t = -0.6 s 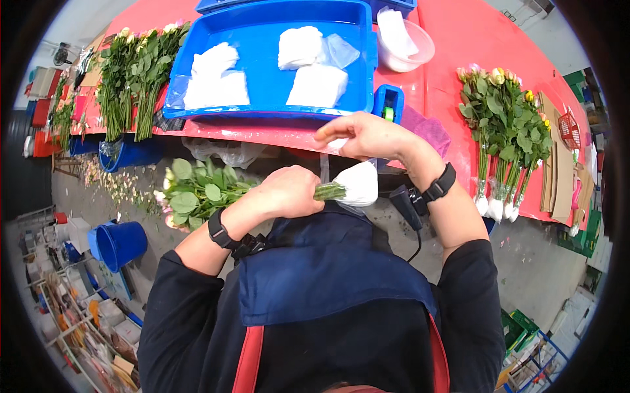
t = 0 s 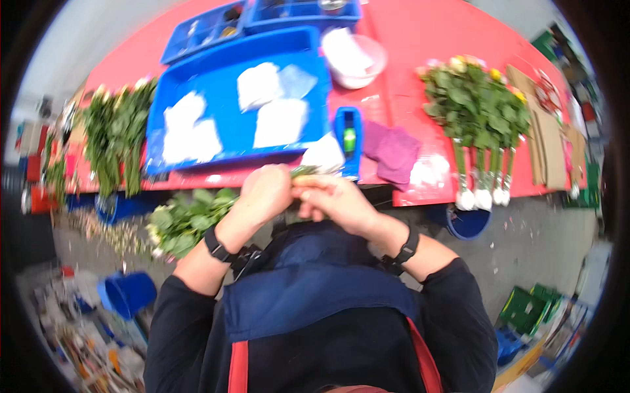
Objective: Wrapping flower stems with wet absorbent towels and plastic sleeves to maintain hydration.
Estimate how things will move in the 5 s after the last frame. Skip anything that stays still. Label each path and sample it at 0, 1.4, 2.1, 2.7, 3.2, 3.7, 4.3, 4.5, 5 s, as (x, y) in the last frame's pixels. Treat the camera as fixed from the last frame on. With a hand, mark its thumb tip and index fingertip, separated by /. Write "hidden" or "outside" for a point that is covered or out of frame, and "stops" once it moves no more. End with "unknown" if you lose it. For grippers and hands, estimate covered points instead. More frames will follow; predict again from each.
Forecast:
rose bunch with long green stems: (138, 133) (138, 133) (133, 132) (89, 138) (104, 204) (163, 193) (172, 163) (176, 159) (163, 173)
wet white absorbent towel: (281, 123) (281, 123) (281, 123) (281, 123) (281, 123) (282, 126) (245, 118) (227, 136) (195, 136)
left hand: (293, 189)/(282, 188) (160, 207)/(157, 202) (146, 157)/(142, 157) (100, 152)/(107, 147) (156, 206)/(151, 192) (192, 176)/(185, 183) (200, 143)/(200, 145) (202, 133)/(201, 136) (184, 142)/(185, 146)
right hand: (302, 198)/(296, 191) (507, 157)/(513, 155) (259, 130)/(252, 108) (119, 185)/(126, 180) (155, 205)/(162, 193) (279, 147)/(280, 145) (256, 96)/(246, 99) (233, 114)/(225, 120) (199, 134)/(201, 132)

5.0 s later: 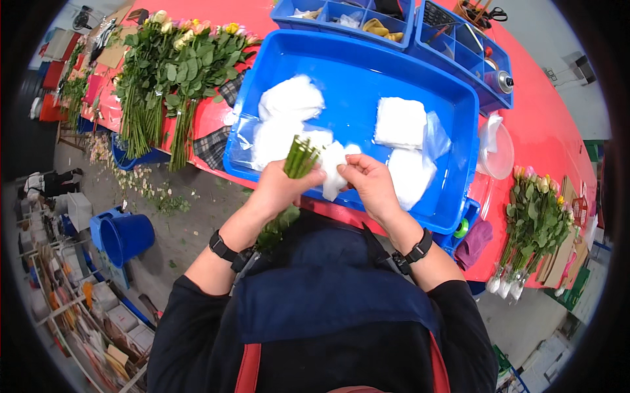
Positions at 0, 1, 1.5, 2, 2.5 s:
rose bunch with long green stems: (281, 206) (238, 213) (256, 216) (279, 214) (206, 199)
wet white absorbent towel: (335, 167) (276, 150) (294, 158) (313, 150) (243, 115)
left hand: (321, 171)/(312, 171) (298, 182)/(297, 169) (276, 152)/(296, 175) (292, 170)/(305, 176) (235, 132)/(248, 137)
right hand: (341, 167)/(338, 161) (287, 174)/(285, 140) (277, 177)/(277, 145) (288, 164)/(287, 149) (292, 131)/(294, 131)

